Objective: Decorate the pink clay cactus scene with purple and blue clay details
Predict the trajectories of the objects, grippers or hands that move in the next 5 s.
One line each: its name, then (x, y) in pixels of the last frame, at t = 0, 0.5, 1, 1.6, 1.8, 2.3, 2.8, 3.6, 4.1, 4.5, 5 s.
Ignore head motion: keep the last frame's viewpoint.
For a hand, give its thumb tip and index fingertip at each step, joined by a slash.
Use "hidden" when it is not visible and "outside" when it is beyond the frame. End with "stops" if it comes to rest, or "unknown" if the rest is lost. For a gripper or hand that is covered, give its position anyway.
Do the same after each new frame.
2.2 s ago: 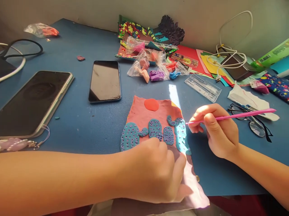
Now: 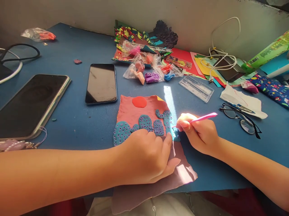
pink clay sculpting tool: (196, 121) (206, 121) (198, 127) (191, 119) (190, 118) (191, 126) (196, 117) (190, 123) (197, 129) (194, 132) (204, 124)
left hand: (177, 157)/(170, 137) (177, 159)/(170, 143) (176, 159)/(171, 142) (176, 159)/(171, 140) (175, 157)/(169, 138) (174, 154)/(169, 139) (175, 154)/(170, 139) (174, 155)/(170, 139) (171, 152)/(170, 140) (171, 152)/(168, 140) (172, 153)/(168, 143)
right hand: (182, 124)/(185, 135) (190, 125)/(184, 133) (184, 132)/(179, 140) (178, 125)/(178, 134) (176, 125)/(176, 134) (173, 131)/(173, 134) (180, 126)/(179, 133) (176, 127)/(180, 135) (176, 135)/(177, 139) (174, 136)/(176, 141) (183, 131)/(185, 140)

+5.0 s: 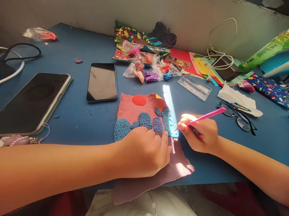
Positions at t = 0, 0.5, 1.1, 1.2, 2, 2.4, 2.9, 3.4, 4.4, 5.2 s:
pink clay sculpting tool: (200, 119) (192, 123) (201, 121) (199, 121) (191, 121) (191, 119) (206, 121) (217, 129) (201, 124) (218, 114)
right hand: (180, 127)/(182, 136) (176, 128)/(179, 136) (183, 127)/(192, 139) (181, 126)/(191, 139) (177, 126)/(185, 136) (177, 126)/(180, 132) (183, 122)/(182, 129) (200, 120)/(197, 141) (186, 114)/(190, 139) (206, 100)/(196, 126)

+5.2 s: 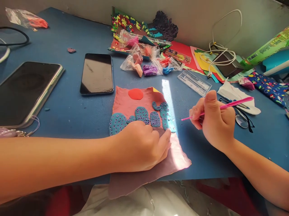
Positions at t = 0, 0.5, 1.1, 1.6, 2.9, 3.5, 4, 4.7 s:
pink clay sculpting tool: (219, 109) (201, 119) (180, 114) (189, 128) stops
purple clay lump: hidden hidden (169, 119) (162, 114) (165, 105) (164, 117) (176, 110) (161, 115)
left hand: (168, 144)/(168, 133) (165, 144)/(167, 131) (168, 127)/(179, 118) (174, 88)/(149, 123) (168, 95)/(168, 109) (169, 108)/(178, 126) (176, 104)/(162, 125) (189, 129)/(156, 130)
right hand: (208, 94)/(195, 122) (187, 109)/(180, 120) (185, 104)/(173, 100) (148, 129)/(148, 90) (170, 125)/(165, 126) (165, 125)/(158, 112) (184, 112)/(175, 110) (169, 123)/(171, 109)

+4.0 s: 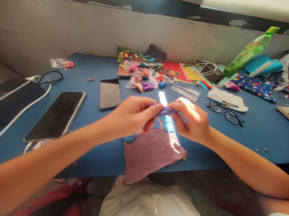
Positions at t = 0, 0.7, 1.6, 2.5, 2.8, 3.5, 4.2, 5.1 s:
purple clay lump: (165, 111) (157, 116) (162, 121) (165, 100) (157, 107) (159, 118) (164, 104) (161, 109)
left hand: (164, 107)/(158, 122) (173, 120)/(155, 127) (165, 120)/(150, 138) (160, 99)/(150, 116) (168, 108)/(155, 115) (158, 117)/(155, 127) (159, 107)/(158, 107) (163, 114)/(165, 113)
right hand: (171, 112)/(165, 111) (162, 119)/(160, 110) (161, 120)/(160, 121) (174, 96)/(175, 103) (164, 107)/(167, 114) (160, 114)/(166, 127) (169, 101)/(171, 106) (164, 114)/(164, 113)

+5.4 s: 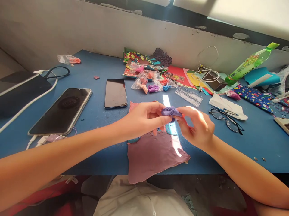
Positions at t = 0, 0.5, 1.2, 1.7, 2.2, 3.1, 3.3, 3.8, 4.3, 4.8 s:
purple clay lump: (171, 112) (169, 116) (165, 116) (152, 110) (160, 111) (158, 110) (159, 110) (162, 114) stops
left hand: (175, 118)/(173, 118) (176, 118)/(169, 129) (164, 117)/(164, 119) (165, 97)/(153, 117) (159, 105)/(171, 101) (165, 113)/(162, 116) (160, 112)/(158, 117) (158, 119)/(159, 114) (158, 119)/(157, 121) (153, 118)/(163, 119)
right hand: (177, 116)/(173, 114) (171, 122)/(170, 117) (171, 182)/(166, 179) unknown

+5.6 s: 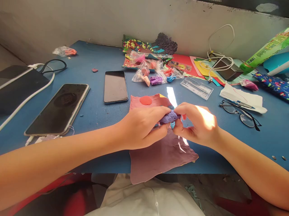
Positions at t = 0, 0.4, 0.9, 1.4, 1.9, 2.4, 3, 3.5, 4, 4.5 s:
purple clay lump: (169, 118) (167, 111) (173, 114) (171, 116) (172, 127) (173, 124) (170, 120) (172, 123) (170, 126) (170, 116)
left hand: (165, 123)/(170, 121) (159, 116)/(172, 115) (165, 118)/(171, 119) (163, 117)/(154, 126) (165, 133)/(162, 129) (164, 125)/(154, 131) (173, 129)/(154, 130) (175, 129)/(158, 133) (160, 124)/(151, 134) (168, 122)/(159, 131)
right hand: (176, 118)/(175, 118) (177, 110)/(179, 113) (173, 120)/(175, 119) (182, 121)/(180, 128) (179, 135)/(173, 135) (179, 124)/(173, 129) (172, 126)/(180, 134) (177, 129)/(178, 138) (173, 126)/(180, 136) (173, 114)/(181, 118)

